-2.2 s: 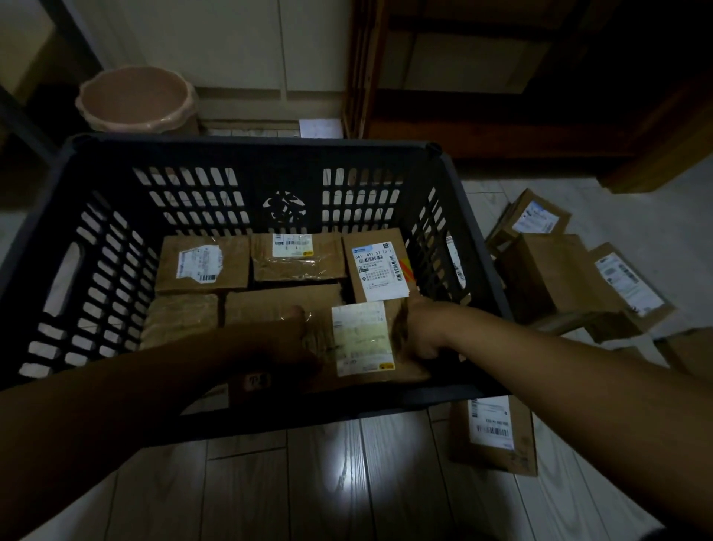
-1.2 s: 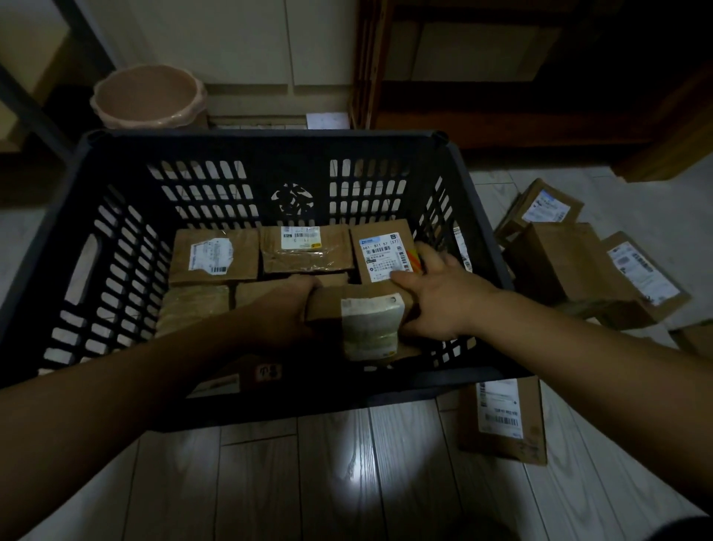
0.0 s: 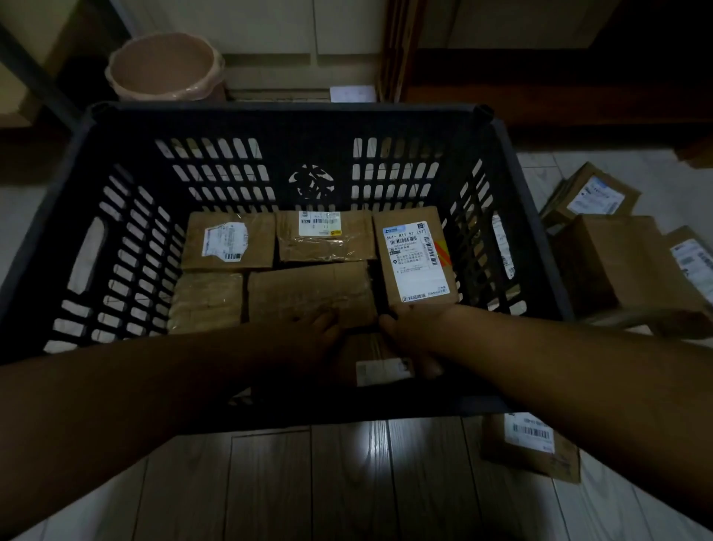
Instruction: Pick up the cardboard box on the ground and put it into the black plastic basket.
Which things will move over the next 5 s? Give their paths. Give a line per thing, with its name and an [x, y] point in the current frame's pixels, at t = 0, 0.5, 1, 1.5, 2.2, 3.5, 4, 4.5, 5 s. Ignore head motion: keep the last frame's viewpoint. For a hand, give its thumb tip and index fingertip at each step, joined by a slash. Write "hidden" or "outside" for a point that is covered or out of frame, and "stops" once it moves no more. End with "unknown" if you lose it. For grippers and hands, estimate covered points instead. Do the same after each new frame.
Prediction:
small taped cardboard box with white and yellow label: [370, 359] [382, 351] stops
left hand: [344, 371]/[352, 304] [310, 343]/[302, 280] unknown
right hand: [430, 367]/[381, 314] [423, 327]/[416, 272] unknown

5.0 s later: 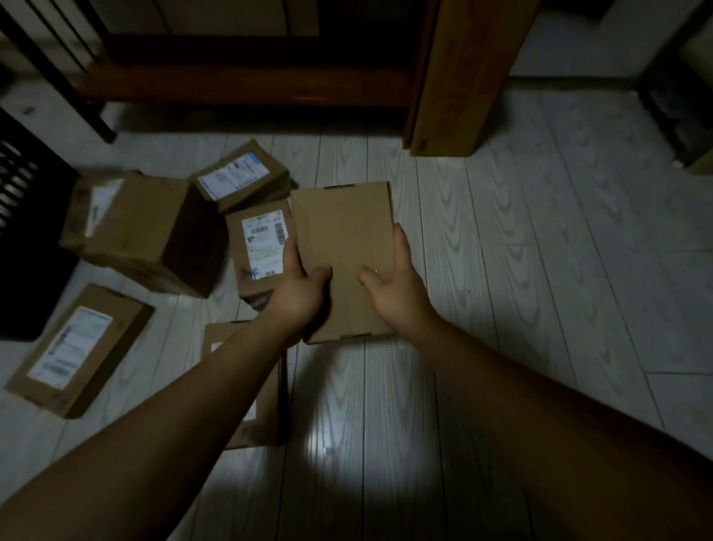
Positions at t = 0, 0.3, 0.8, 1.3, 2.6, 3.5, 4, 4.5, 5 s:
flat plain cardboard box: [344, 262] [345, 141] hidden hidden hidden hidden outside outside outside
left hand: [327, 264]/[305, 230] [306, 136]/[276, 82] unknown
right hand: [360, 264]/[399, 222] [376, 136]/[438, 72] unknown

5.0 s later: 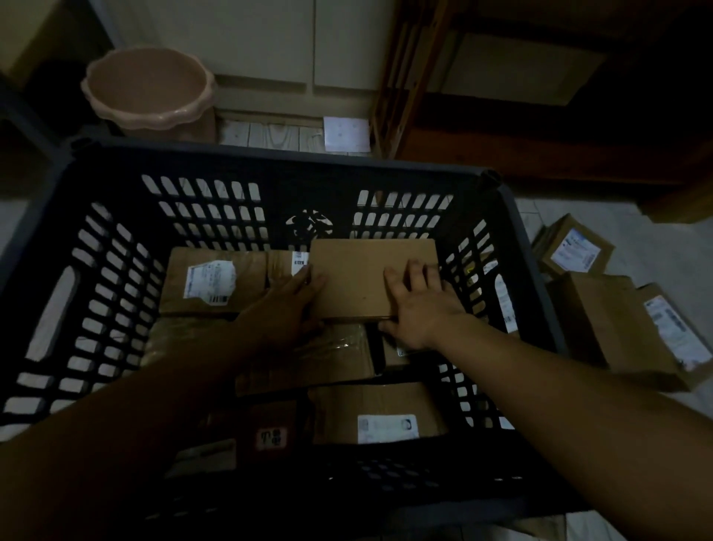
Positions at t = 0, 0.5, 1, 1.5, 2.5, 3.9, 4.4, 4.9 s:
flat plain cardboard box: [372, 278] [387, 278] stops
square cardboard box with printed Chinese characters: [607, 326] [607, 326] [607, 326] [607, 326] [607, 326] [607, 326] [609, 318] [707, 188]
left hand: [325, 320]/[323, 269] [332, 276]/[313, 217] unknown
right hand: [377, 324]/[388, 262] [373, 294]/[406, 233] unknown

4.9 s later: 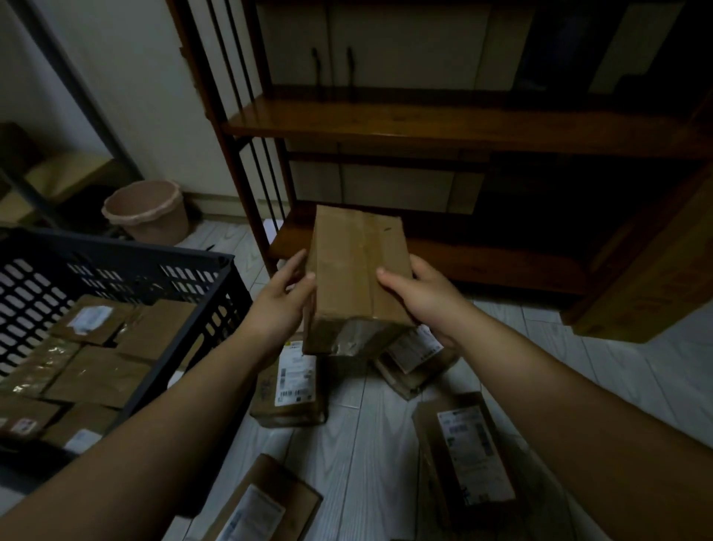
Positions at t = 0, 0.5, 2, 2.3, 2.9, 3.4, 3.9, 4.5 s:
square cardboard box with printed Chinese characters: [356, 280] [341, 280] hidden hidden hidden hidden outside [14, 279]
left hand: [315, 265]/[304, 247] [317, 284]/[285, 251] unknown

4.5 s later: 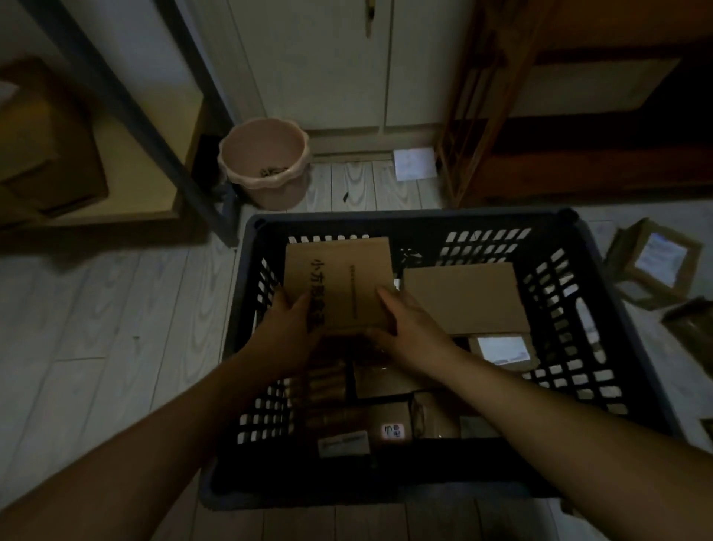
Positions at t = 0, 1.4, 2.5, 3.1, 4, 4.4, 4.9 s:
left hand: [332, 321]/[319, 280] [332, 285]/[320, 220] unknown
right hand: [365, 326]/[374, 278] [427, 267]/[439, 209] unknown

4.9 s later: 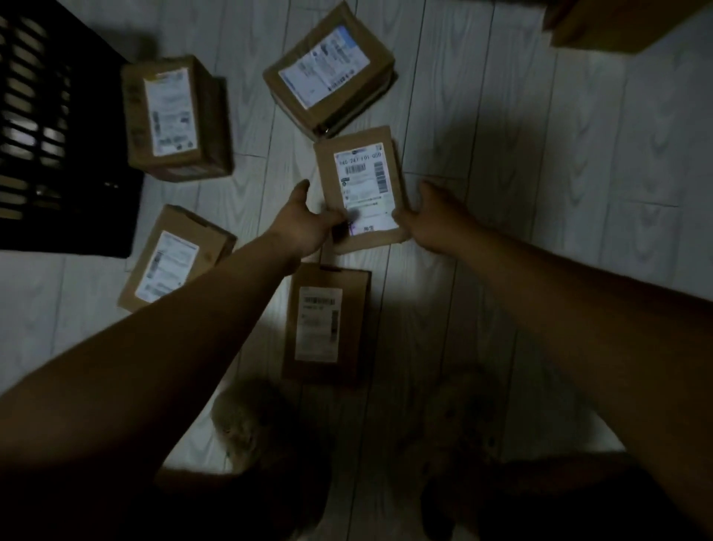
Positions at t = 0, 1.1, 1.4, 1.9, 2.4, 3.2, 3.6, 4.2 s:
cardboard box with large barcode shipping label: [362, 190] outside outside hidden hidden hidden hidden hidden
left hand: [351, 207]/[302, 178] outside unknown
right hand: [394, 207]/[413, 185] outside unknown

